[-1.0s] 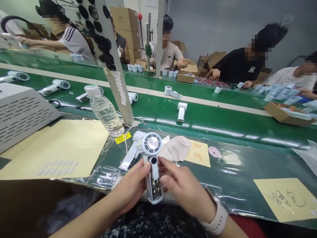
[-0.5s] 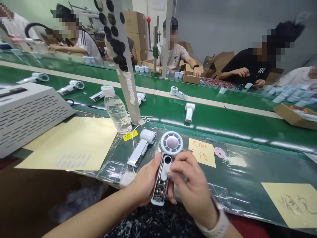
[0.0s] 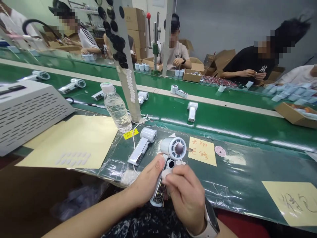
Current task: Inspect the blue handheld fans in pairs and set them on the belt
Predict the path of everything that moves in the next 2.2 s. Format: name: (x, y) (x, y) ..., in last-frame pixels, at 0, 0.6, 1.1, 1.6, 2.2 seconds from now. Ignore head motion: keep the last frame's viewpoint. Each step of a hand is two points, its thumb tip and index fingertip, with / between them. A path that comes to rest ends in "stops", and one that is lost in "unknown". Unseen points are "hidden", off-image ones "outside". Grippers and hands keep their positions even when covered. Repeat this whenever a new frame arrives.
light blue handheld fan: (167, 169) (161, 165) (157, 162) (170, 159) (155, 171)
pale pink wiping cloth: (167, 173) (166, 176) (175, 154) (174, 145) (174, 145)
left hand: (168, 155)/(170, 163) (161, 152)/(164, 165) (154, 146)/(165, 165) (131, 154)/(137, 147) (103, 156)/(104, 159)
right hand: (170, 172)/(165, 178) (167, 172)/(160, 178) (187, 148)/(180, 147) (162, 178)/(159, 168) (151, 196)/(148, 167)

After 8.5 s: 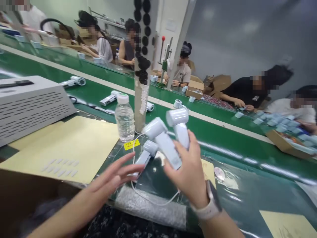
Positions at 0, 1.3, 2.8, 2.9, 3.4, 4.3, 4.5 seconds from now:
light blue handheld fan: (180, 127) (153, 168) (200, 188) (201, 182) (197, 190) (191, 198) (191, 196)
light blue handheld fan: (162, 140) (128, 170) (142, 173) (146, 162) (156, 178) (152, 179) (155, 183)
white charging cable: (156, 204) outside (164, 225) stops
right hand: (167, 157)/(172, 141) (152, 201)/(148, 212) (178, 193)/(173, 168) (184, 185)/(179, 166) (180, 193)/(177, 177) (180, 196)/(172, 183) (178, 195)/(172, 182)

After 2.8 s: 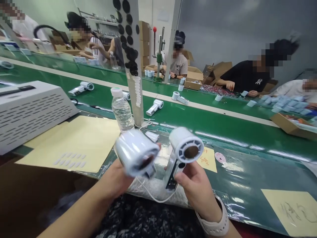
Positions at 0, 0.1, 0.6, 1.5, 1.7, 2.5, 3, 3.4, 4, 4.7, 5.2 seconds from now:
light blue handheld fan: (181, 155) (181, 151) (180, 162) (176, 170) (176, 169) (176, 165) (145, 169) (149, 179) (153, 180) (154, 168) (173, 165)
light blue handheld fan: (138, 155) (143, 147) (150, 158) (148, 160) (149, 163) (152, 168) (127, 171) (134, 176) (137, 176) (136, 167) (150, 160)
pale pink wiping cloth: (191, 144) (191, 144) (191, 144) (191, 144) (191, 144) (191, 144) (182, 143) (168, 173) (171, 175) (182, 153) (191, 148)
left hand: (143, 158)/(152, 143) (142, 150)/(153, 141) (158, 175)/(160, 167) (155, 168)/(159, 159) (155, 173)/(161, 164) (150, 166)/(161, 166) (120, 152)/(135, 169) (137, 154)/(148, 177) (141, 156)/(152, 177) (137, 149)/(150, 168) (153, 156)/(158, 152)
right hand: (172, 170)/(169, 151) (178, 164)/(175, 150) (176, 172)/(173, 159) (176, 174)/(170, 165) (174, 173)/(170, 164) (173, 169)/(175, 150) (188, 136)/(188, 140) (167, 166)/(158, 168) (172, 167)/(166, 171) (190, 147)/(189, 141) (177, 169)/(168, 157)

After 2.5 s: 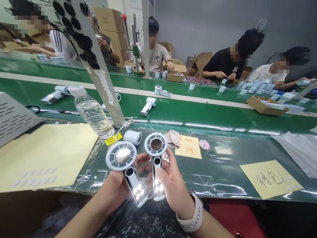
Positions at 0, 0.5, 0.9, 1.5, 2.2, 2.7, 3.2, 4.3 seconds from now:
light blue handheld fan: (157, 163) (120, 175) (129, 184) (133, 184) (130, 172) (151, 165) (160, 167) (169, 166)
light blue handheld fan: (128, 172) (97, 182) (110, 184) (114, 184) (107, 176) (125, 164) (132, 169) (144, 169)
pale pink wiping cloth: (172, 138) (165, 139) (142, 175) (148, 175) (164, 149) (165, 147) stops
left hand: (123, 171)/(140, 168) (85, 163)/(109, 177) (112, 160)/(127, 182) (117, 161)/(131, 181) (107, 155)/(126, 172) (126, 160)/(136, 153) (134, 172)/(142, 155) (140, 168)/(150, 152)
right hand: (153, 169)/(156, 148) (171, 131)/(171, 135) (143, 167)/(131, 172) (149, 167)/(142, 173) (170, 142)/(169, 137) (153, 168)/(146, 156) (166, 161)/(154, 158) (173, 153)/(164, 153)

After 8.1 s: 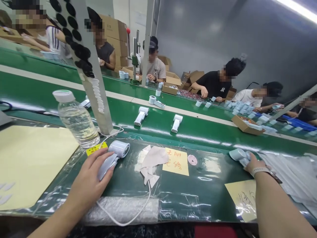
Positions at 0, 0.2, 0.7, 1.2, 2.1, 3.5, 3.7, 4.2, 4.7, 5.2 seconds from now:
light blue handheld fan: (237, 156) (237, 159) (236, 167) stops
light blue handheld fan: (177, 123) (177, 123) (149, 115) (141, 122) (82, 176) (53, 186) (65, 184) (90, 199) outside outside
light blue handheld fan: (141, 116) (141, 116) (137, 116) (111, 132) hidden hidden hidden hidden hidden hidden
pale pink wiping cloth: (154, 161) (154, 161) (154, 161) (154, 161) (154, 161) (154, 161) (154, 161) (159, 159) (136, 187) (145, 158)
white charging cable: (126, 225) (126, 225) (126, 225) (126, 225) (127, 230) outside outside outside stops
left hand: (113, 166)/(114, 155) (110, 166)/(110, 159) (97, 160)/(99, 158) (106, 167)/(113, 157) (31, 185)/(97, 163) outside/(88, 190) outside/(84, 183) (40, 196)/(101, 194) (45, 223)/(107, 235) (7, 216)/(80, 232)
right hand: (243, 153)/(244, 149) (215, 138)/(217, 135) (143, 125)/(147, 123) (142, 146)/(143, 145) (142, 178)/(137, 179) (120, 198)/(118, 221) (112, 218)/(115, 236) (167, 143)/(164, 146) (130, 190)/(123, 151) (149, 148)/(149, 142)

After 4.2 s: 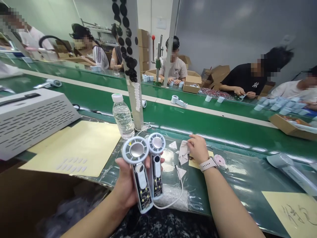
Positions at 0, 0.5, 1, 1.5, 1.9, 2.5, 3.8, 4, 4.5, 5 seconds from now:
light blue handheld fan: (157, 163) (162, 189) (148, 183) (177, 159) (183, 163) (180, 163) (183, 168) (182, 168) (155, 172) (164, 191)
light blue handheld fan: (140, 171) (141, 195) (118, 190) (135, 174) (150, 160) (164, 164) (162, 161) (161, 162) (141, 170) (132, 185)
pale pink wiping cloth: (184, 151) (177, 166) (176, 147) (172, 150) (168, 154) (168, 154) (168, 154) (168, 154) (168, 154) (166, 146)
left hand: (117, 159)/(148, 169) (123, 177)/(155, 198) (103, 168)/(139, 190) unknown
right hand: (192, 138)/(189, 140) (174, 167)/(161, 138) (179, 139)/(177, 134) (170, 188)/(166, 162) (180, 178)/(176, 164) (179, 176)/(175, 161) (181, 172)/(175, 170) (181, 171)/(175, 166) (168, 158)/(163, 154) (172, 147)/(169, 152)

